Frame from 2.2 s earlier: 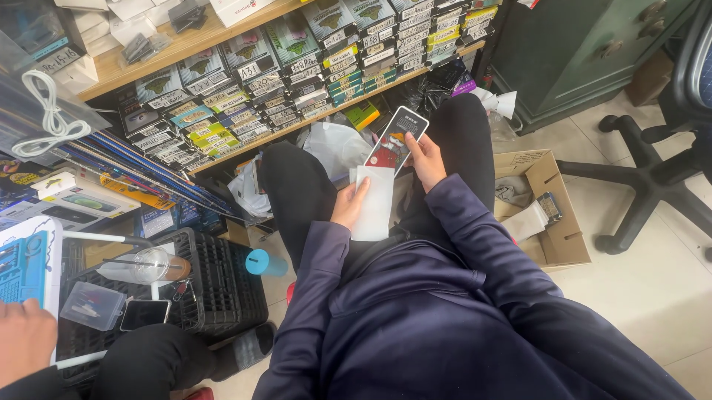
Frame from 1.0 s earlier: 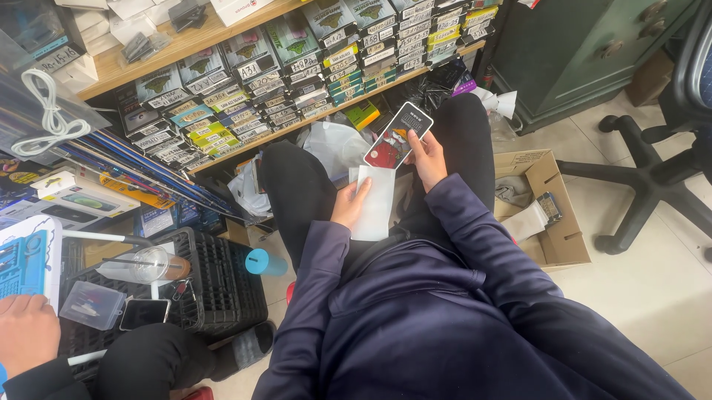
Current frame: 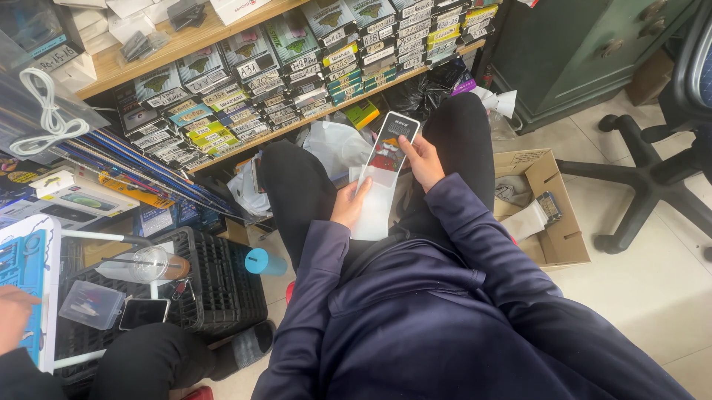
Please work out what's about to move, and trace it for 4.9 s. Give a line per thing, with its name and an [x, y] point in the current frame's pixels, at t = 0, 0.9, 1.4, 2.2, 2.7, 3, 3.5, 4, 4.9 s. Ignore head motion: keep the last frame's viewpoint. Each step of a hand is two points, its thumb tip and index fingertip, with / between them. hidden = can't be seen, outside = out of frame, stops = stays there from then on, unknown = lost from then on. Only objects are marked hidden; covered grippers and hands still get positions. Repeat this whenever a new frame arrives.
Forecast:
red and black printed screen protector: [389, 151] [371, 204] hidden hidden hidden hidden hidden hidden hidden
white paper sleeve: [374, 203] [370, 202] [438, 118] [522, 227] [520, 228] [520, 227] [524, 226] [530, 225] [530, 225]
left hand: [373, 179]/[377, 185] [369, 175]/[373, 177] [355, 173]/[376, 181] [364, 177]/[381, 185] [369, 176]/[385, 185] [369, 180]/[383, 185] [370, 191]/[378, 179] [378, 190]/[375, 175] [378, 184]/[377, 184]
right hand: [397, 135]/[394, 137] [371, 177]/[370, 168] [469, 111]/[469, 108] [539, 238]/[538, 235] [526, 238]/[534, 235] [527, 239]/[546, 238] [489, 114]/[486, 112] [384, 173]/[384, 160] [383, 170]/[382, 175]

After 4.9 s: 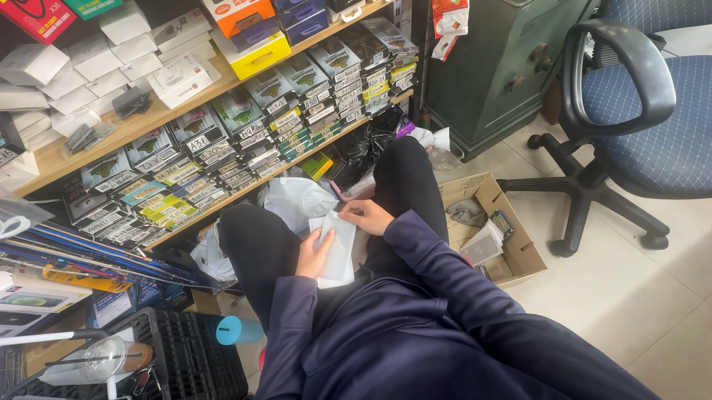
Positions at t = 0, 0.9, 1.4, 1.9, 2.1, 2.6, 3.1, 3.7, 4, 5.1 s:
black screen protector with gold logo: hidden [341, 203] [349, 188] [341, 202] [338, 204] [343, 205] [341, 205] [340, 206] [335, 205] [329, 204]
left hand: [337, 230]/[337, 230] [332, 225]/[336, 233] [326, 224]/[331, 227] [328, 225]/[332, 226] [325, 223]/[328, 224] [329, 225]/[334, 227] [327, 225]/[331, 226] [325, 225]/[330, 225] [322, 223]/[325, 224] [319, 223]/[318, 221]
right hand: [340, 215]/[340, 220] [343, 194]/[351, 205] [356, 180]/[356, 190] [346, 197]/[350, 167] [333, 212]/[324, 201] [348, 195]/[347, 173] [336, 210]/[329, 198] [334, 216]/[325, 204] [335, 213]/[328, 195] [340, 206]/[340, 180]

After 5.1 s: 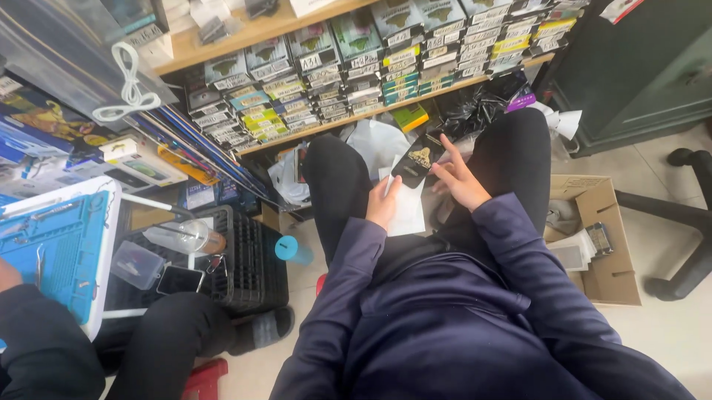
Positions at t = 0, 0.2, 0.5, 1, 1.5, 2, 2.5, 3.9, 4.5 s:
black screen protector with gold logo: [419, 160] [414, 156] [419, 157] [418, 153] [431, 161] [429, 167] [430, 163] [457, 140] [457, 139]
right hand: [433, 165]/[440, 137] [413, 197]/[400, 183] [432, 165]/[429, 146] [415, 182]/[403, 179] [414, 189]/[402, 174] [428, 168]/[427, 144] [450, 152]/[474, 131] [460, 147]/[467, 152] [460, 146]/[476, 160]

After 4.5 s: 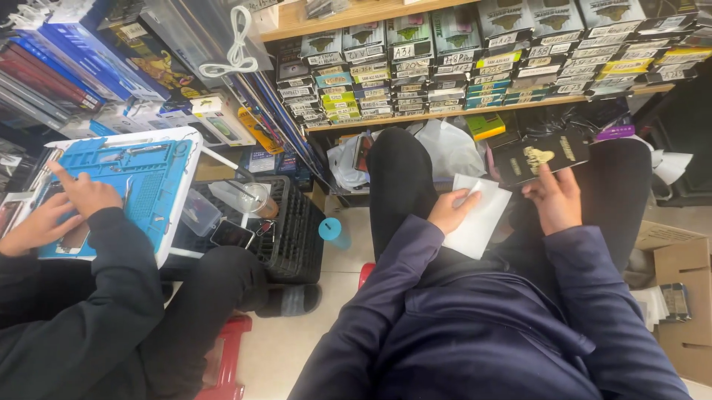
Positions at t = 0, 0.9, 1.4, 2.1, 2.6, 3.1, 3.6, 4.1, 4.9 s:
black screen protector with gold logo: [540, 158] [505, 173] [497, 186] hidden hidden hidden hidden hidden hidden
white paper sleeve: [477, 218] [475, 222] [476, 220] [537, 189] [671, 269] [618, 306] [613, 308] [649, 307] [649, 307]
left hand: [478, 194]/[472, 192] [480, 194]/[476, 197] [481, 193]/[481, 196] [479, 202]/[482, 197] [478, 204]/[486, 205] [476, 207]/[484, 205] [469, 207]/[482, 205] [472, 201]/[482, 196] [482, 198]/[475, 196]
right hand: [541, 166]/[555, 183] [506, 177]/[507, 171] [514, 186]/[519, 164] [571, 180]/[574, 163] [695, 292]/[707, 302] [628, 317]/[632, 323] [629, 301]/[636, 312] [578, 159]/[564, 158] [510, 177]/[505, 177]

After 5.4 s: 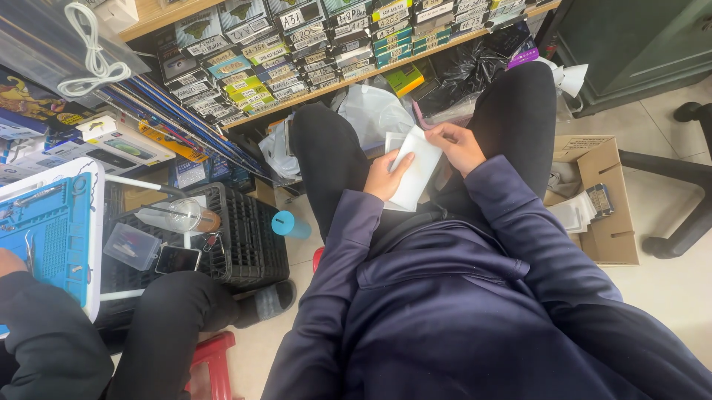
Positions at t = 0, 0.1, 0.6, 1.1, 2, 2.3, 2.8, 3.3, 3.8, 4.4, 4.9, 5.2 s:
white screen protector with gold logo: hidden [423, 145] [443, 111] [449, 108] [419, 121] [416, 120] [424, 125] [427, 127] [419, 122] [409, 116] [417, 119] [411, 117]
stack of white paper sleeves: [408, 170] [410, 170] [407, 166] [403, 165] [396, 165] [395, 164] [400, 166] [401, 168] [397, 165] stops
left hand: [414, 154]/[414, 158] [415, 156]/[414, 160] [411, 151]/[412, 155] [401, 147]/[406, 145] [389, 141]/[395, 139] [389, 141]/[396, 138] [393, 144]/[401, 142] [394, 145]/[402, 144] [388, 144]/[396, 144] [385, 141]/[395, 139] stops
right hand: [426, 134]/[424, 135] [444, 116]/[442, 119] [444, 108]/[442, 109] [460, 101]/[451, 105] [416, 141]/[410, 122] [406, 152]/[397, 142] [409, 148]/[401, 129] [436, 120]/[447, 88] [427, 128]/[422, 111] [411, 154]/[399, 159] [428, 127]/[426, 106] [410, 154]/[398, 159]

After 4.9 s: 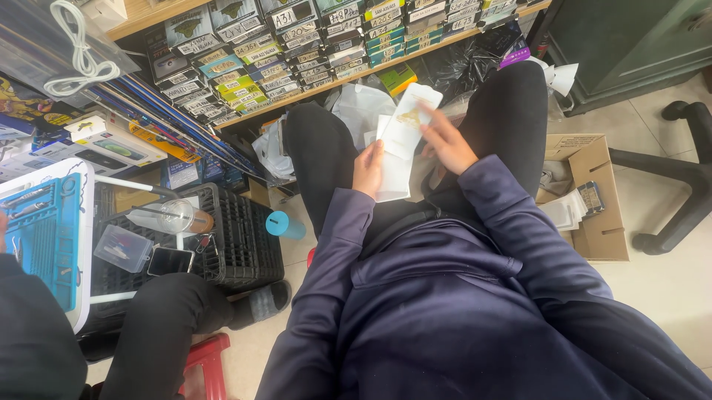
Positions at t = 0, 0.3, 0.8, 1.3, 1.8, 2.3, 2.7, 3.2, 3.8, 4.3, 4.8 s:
white screen protector with gold logo: [411, 118] [405, 116] [416, 123] [422, 127] [417, 124] [412, 122] [417, 124] [403, 116] [413, 121] [422, 129] [410, 119]
left hand: [381, 142]/[385, 138] [379, 141]/[385, 138] [385, 144]/[393, 142] [393, 145]/[400, 146] [387, 146]/[396, 143] [384, 145]/[392, 143] [386, 144]/[394, 142] [379, 142]/[388, 142] [384, 145]/[393, 145] [393, 149]/[401, 148] [382, 144]/[390, 142]
right hand: [422, 126]/[419, 105] [404, 152]/[392, 158] [419, 129]/[416, 107] [431, 116]/[435, 92] [396, 152]/[386, 142] [406, 146]/[397, 132] [431, 119]/[430, 98] [403, 158]/[390, 158] [404, 142]/[397, 126] [433, 114]/[440, 88] [409, 140]/[398, 140]

